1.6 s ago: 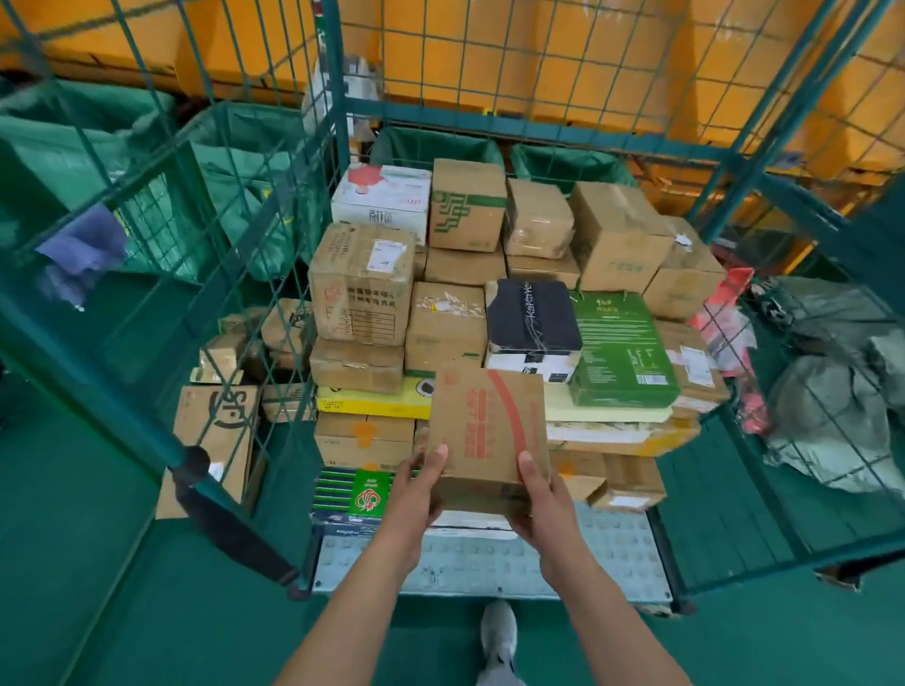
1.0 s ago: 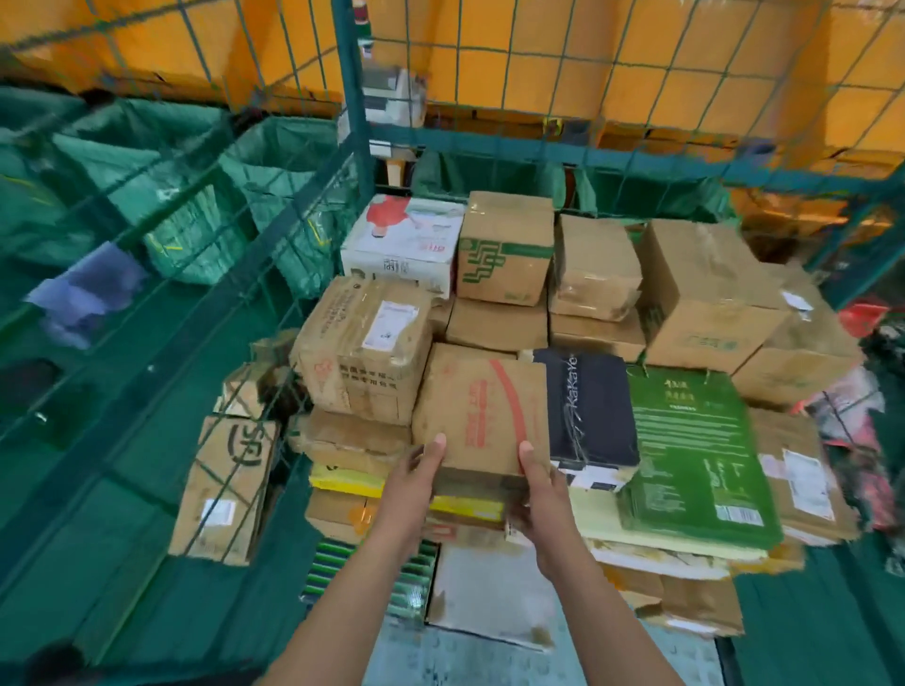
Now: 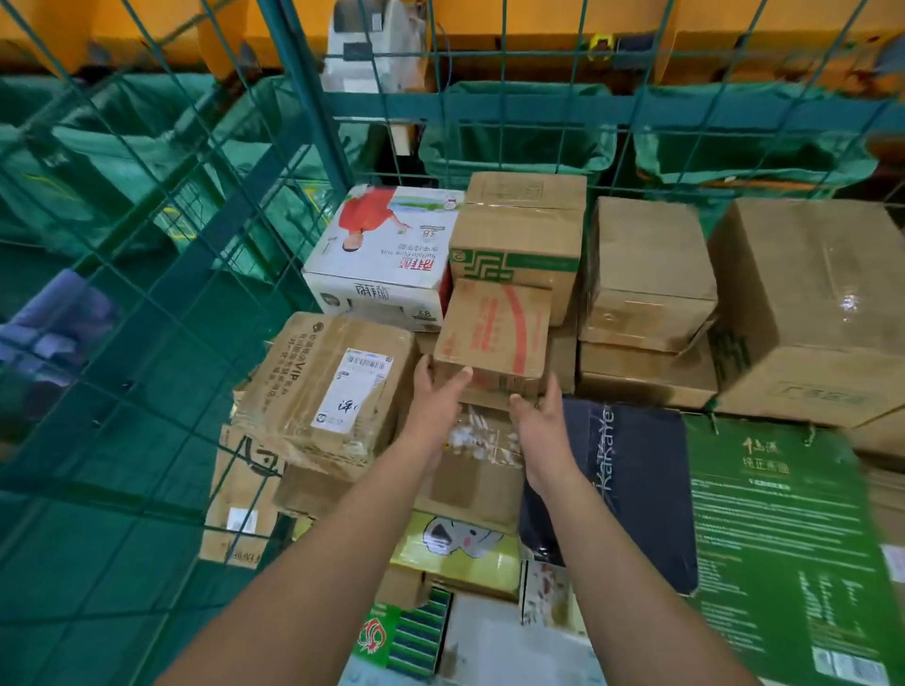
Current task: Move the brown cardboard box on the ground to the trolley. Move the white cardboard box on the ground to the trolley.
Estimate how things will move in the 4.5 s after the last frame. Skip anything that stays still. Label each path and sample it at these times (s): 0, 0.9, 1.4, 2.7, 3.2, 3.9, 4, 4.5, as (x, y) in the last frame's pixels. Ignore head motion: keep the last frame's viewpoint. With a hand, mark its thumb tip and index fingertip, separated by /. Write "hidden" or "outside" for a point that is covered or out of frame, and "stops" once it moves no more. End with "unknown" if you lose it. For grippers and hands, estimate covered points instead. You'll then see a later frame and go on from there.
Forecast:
small brown box with red print: (493, 337) (540, 287) stops
left hand: (474, 366)/(428, 352) outside/(371, 680) outside unknown
right hand: (511, 396)/(542, 367) outside outside unknown

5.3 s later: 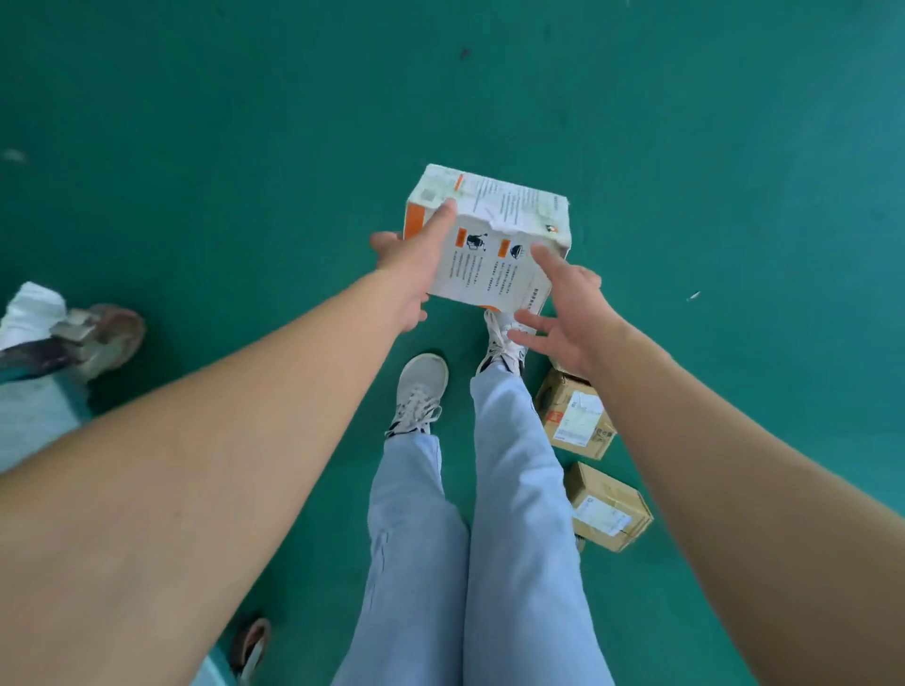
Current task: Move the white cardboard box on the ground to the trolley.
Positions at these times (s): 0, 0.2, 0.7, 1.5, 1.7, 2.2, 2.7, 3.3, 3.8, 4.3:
white box with orange trim: (488, 240) (414, 243) hidden hidden hidden hidden hidden hidden outside outside
left hand: (452, 200)/(415, 242) (323, 206)/(313, 291) unknown
right hand: (532, 251)/(548, 275) (501, 192)/(497, 267) unknown

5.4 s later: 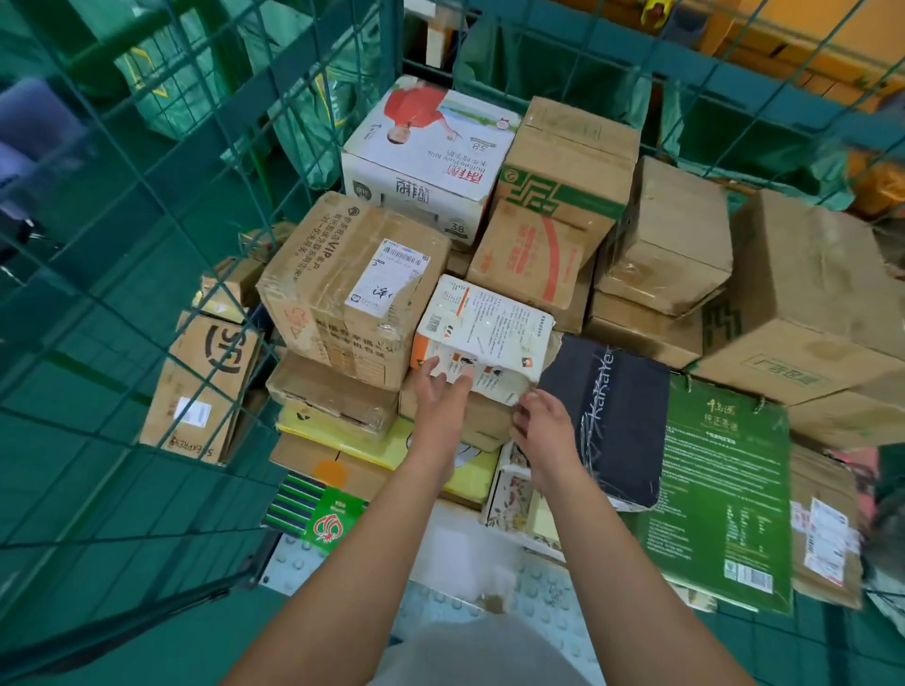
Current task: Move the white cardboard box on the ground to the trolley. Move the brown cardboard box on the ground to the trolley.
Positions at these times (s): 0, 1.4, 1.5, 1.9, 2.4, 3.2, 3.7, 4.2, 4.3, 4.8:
white box with orange trim: (484, 337) (480, 382) stops
left hand: (469, 371)/(440, 355) outside outside outside unknown
right hand: (528, 398)/(522, 394) outside outside outside outside outside outside outside outside outside

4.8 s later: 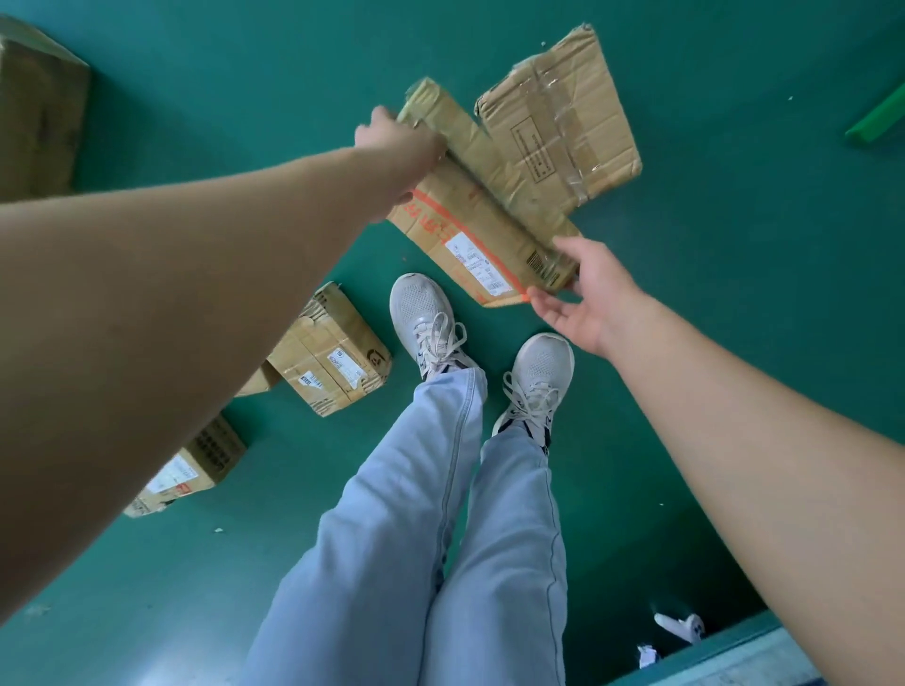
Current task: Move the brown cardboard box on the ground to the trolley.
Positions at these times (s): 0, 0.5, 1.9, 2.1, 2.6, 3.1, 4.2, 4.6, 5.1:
wide flat brown box with red print: (481, 198) (582, 331) outside outside outside outside outside outside outside
left hand: (433, 135)/(406, 131) (577, 230)/(397, 321) unknown
right hand: (547, 247)/(546, 256) outside/(793, 597) unknown

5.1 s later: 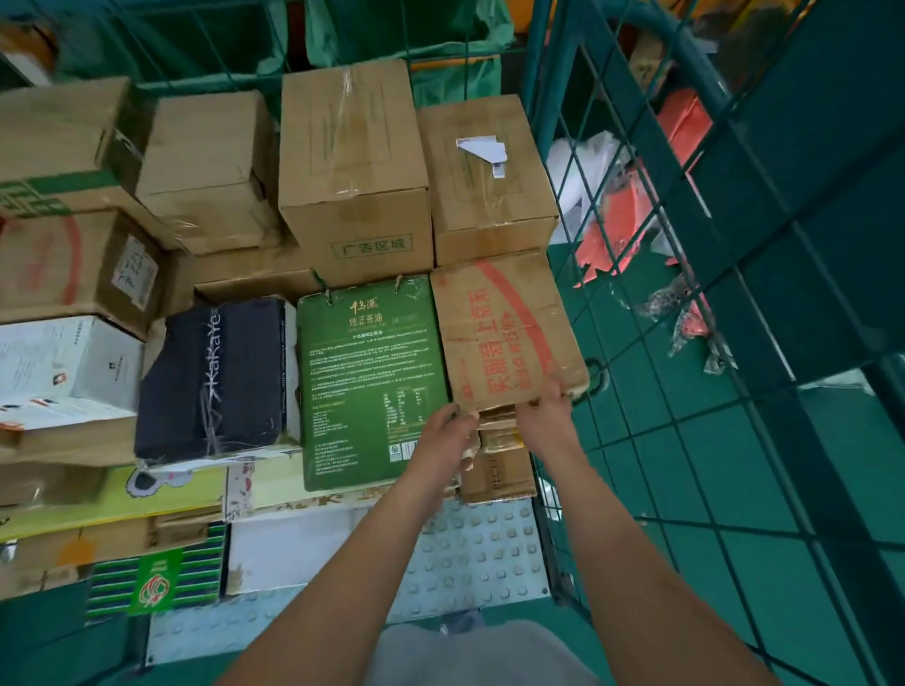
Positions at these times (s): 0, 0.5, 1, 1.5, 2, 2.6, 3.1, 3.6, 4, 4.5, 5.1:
left hand: (475, 412)/(464, 405) (471, 419)/(469, 408) (272, 596)/(274, 573) outside outside outside outside outside outside outside outside
right hand: (525, 403)/(551, 364) (502, 416)/(527, 379) (349, 555)/(360, 514) outside outside outside outside outside outside outside outside

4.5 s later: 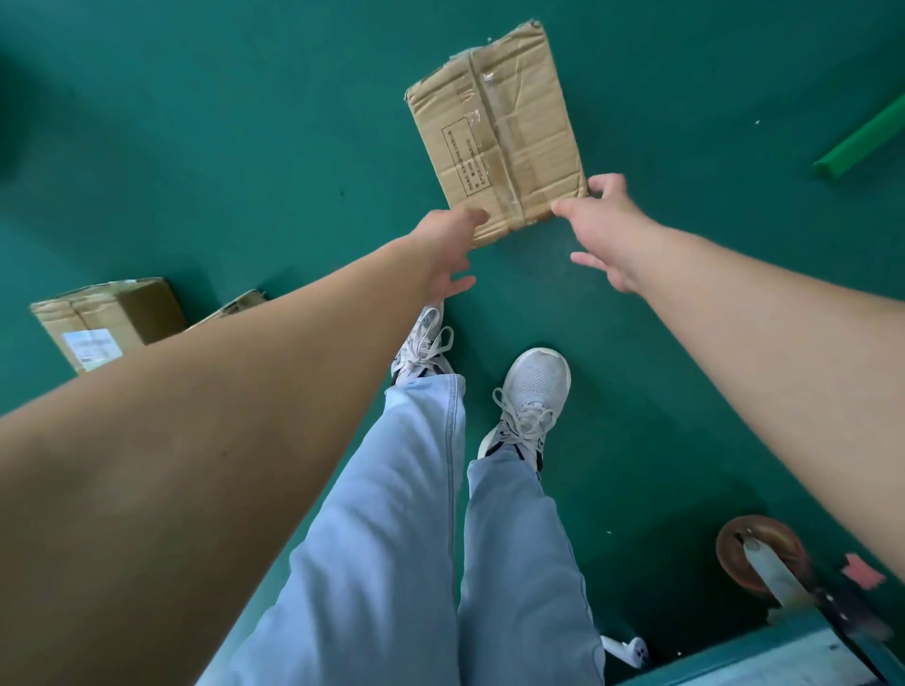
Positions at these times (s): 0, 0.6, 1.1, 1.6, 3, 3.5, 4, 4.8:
plain brown taped box: (496, 133) (802, 585) hidden hidden outside outside outside outside

